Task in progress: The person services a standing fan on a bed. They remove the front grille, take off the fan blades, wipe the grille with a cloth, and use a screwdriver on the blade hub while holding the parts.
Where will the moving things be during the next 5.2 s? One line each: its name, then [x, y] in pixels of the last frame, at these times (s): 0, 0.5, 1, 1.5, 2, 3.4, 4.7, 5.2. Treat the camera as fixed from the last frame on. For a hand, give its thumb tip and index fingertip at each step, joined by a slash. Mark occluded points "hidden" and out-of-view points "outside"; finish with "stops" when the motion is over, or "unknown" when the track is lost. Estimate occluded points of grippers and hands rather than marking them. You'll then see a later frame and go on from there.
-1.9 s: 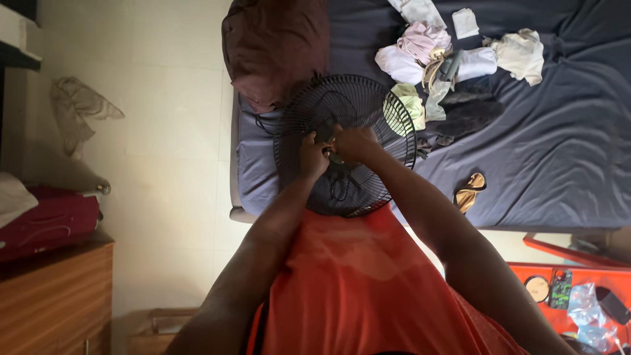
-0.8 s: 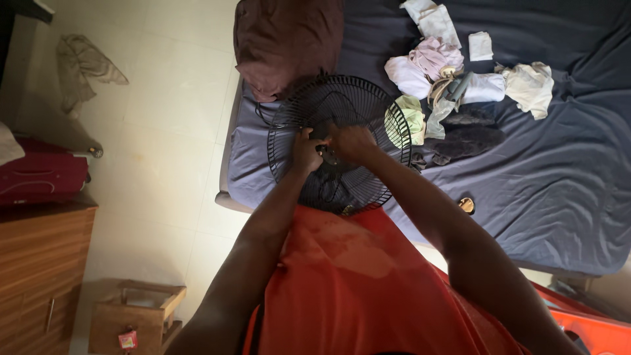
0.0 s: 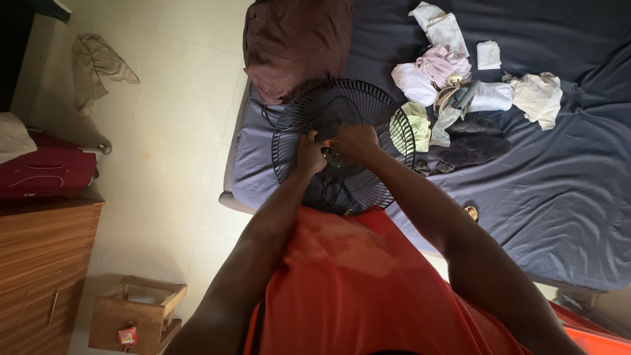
left hand: [324, 155]/[329, 146] [325, 153]/[329, 145] [324, 154]/[329, 146] [331, 160]/[330, 145] [333, 168]/[329, 143] [333, 167]/[327, 147] [336, 172]/[334, 147] [336, 172]/[330, 153]
right hand: [334, 147]/[348, 146] [327, 148]/[339, 136] [324, 150]/[337, 134] [331, 146]/[345, 136] [331, 146]/[332, 131] [337, 159]/[333, 147] [342, 149]/[356, 148] [326, 161]/[325, 152]

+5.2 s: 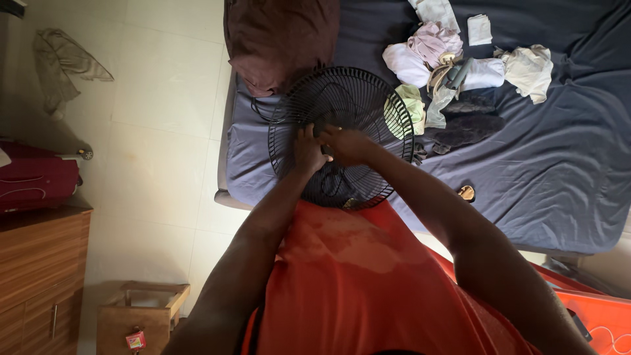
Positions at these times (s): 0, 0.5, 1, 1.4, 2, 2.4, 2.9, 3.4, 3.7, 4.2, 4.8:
left hand: [331, 161]/[324, 142] [331, 160]/[327, 139] [334, 149]/[328, 130] [329, 136]/[324, 131] [329, 135]/[327, 127] [329, 140]/[323, 130] [331, 140]/[331, 129] [328, 168]/[317, 124] [331, 168]/[318, 123] [334, 169]/[321, 125] [334, 172]/[320, 128]
right hand: [322, 152]/[320, 142] [330, 142]/[331, 134] [336, 148]/[341, 125] [331, 141]/[331, 125] [329, 139]/[328, 124] [330, 138]/[325, 128] [327, 143]/[316, 131] [335, 149]/[334, 145] [332, 140]/[338, 141] stops

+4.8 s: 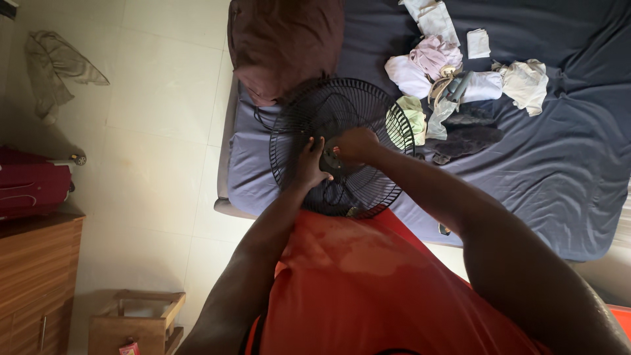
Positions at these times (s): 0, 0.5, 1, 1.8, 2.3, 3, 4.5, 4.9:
right hand: [336, 153]/[339, 150] [342, 160]/[345, 157] [334, 159]/[342, 164] [338, 165]/[340, 163] [335, 163]/[334, 159] [341, 176]/[345, 168] [342, 163]/[347, 162] [341, 174]/[344, 168]

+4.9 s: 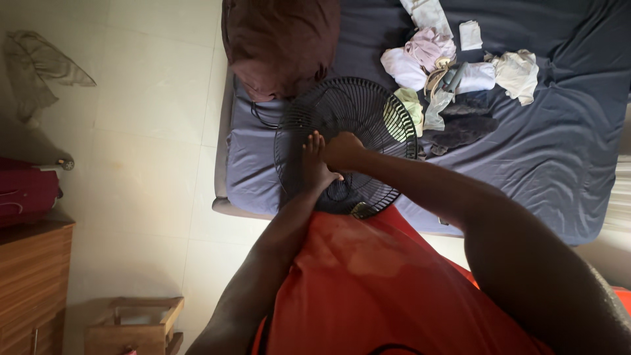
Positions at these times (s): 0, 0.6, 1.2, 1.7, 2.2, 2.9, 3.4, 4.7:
red and white handled screwdriver: hidden hidden hidden hidden [343, 143] [408, 222] [426, 264] [434, 285]
black fan body with rear grille: [346, 148] [344, 146] [346, 146] [343, 145] [340, 143] [344, 135] stops
grey three-blade fan propeller: hidden hidden hidden hidden hidden outside outside [465, 344]
left hand: [344, 177]/[320, 134] [345, 176]/[318, 132] [344, 178]/[320, 134] [343, 175]/[318, 132] [340, 169]/[316, 122] [418, 223]/[419, 234] [438, 265]/[429, 270] [442, 289]/[431, 290]
right hand: [340, 169]/[343, 163] [336, 168]/[340, 164] [341, 170]/[345, 165] [333, 166]/[341, 156] [339, 142]/[350, 144] [411, 245]/[410, 229] [450, 316]/[480, 327] [462, 327]/[468, 345]

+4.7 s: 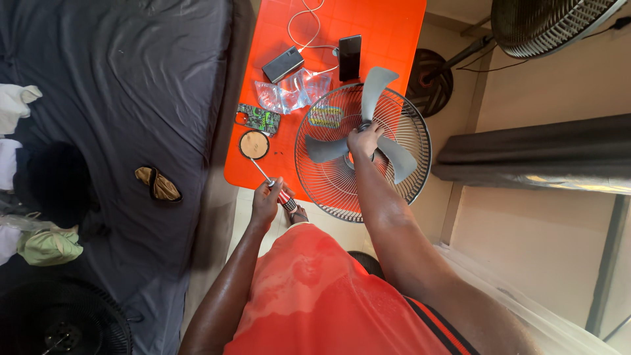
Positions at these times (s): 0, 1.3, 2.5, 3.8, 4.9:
red and white handled screwdriver: [276, 187] [307, 150] [246, 183] outside [154, 351]
black fan body with rear grille: [59, 330] [59, 330] [59, 330] [59, 330] [123, 291]
grey three-blade fan propeller: [366, 130] [334, 153] [279, 146] [128, 257] [120, 289]
left hand: [279, 180]/[284, 186] [332, 162]/[332, 139] [251, 166]/[258, 159] [125, 348]/[126, 341] [143, 346]/[152, 345]
right hand: [353, 127]/[375, 119] [332, 169]/[339, 126] [297, 159]/[296, 155] [155, 235]/[153, 231] [144, 265]/[143, 259]

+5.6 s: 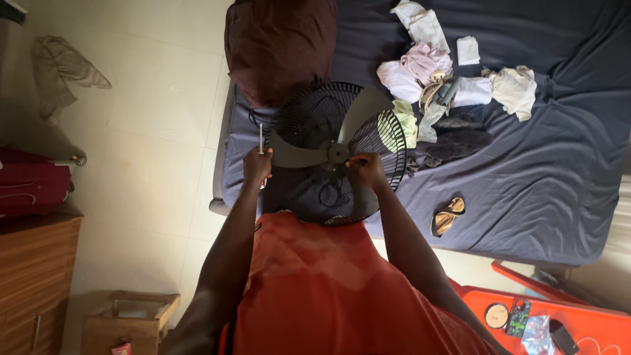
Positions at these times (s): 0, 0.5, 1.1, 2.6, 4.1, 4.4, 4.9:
red and white handled screwdriver: [261, 155] [267, 153] [266, 150] [266, 141] [263, 156] stops
left hand: [271, 149]/[267, 152] [277, 151]/[273, 157] [272, 151]/[266, 153] [270, 141]/[267, 134] [272, 150]/[268, 149] [269, 155]/[267, 159] [269, 153]/[266, 155]
right hand: [348, 164]/[350, 161] [350, 168]/[353, 164] [340, 166]/[345, 161] [349, 179]/[352, 173] [342, 166]/[344, 152] [334, 207]/[324, 203] [361, 160]/[359, 130]

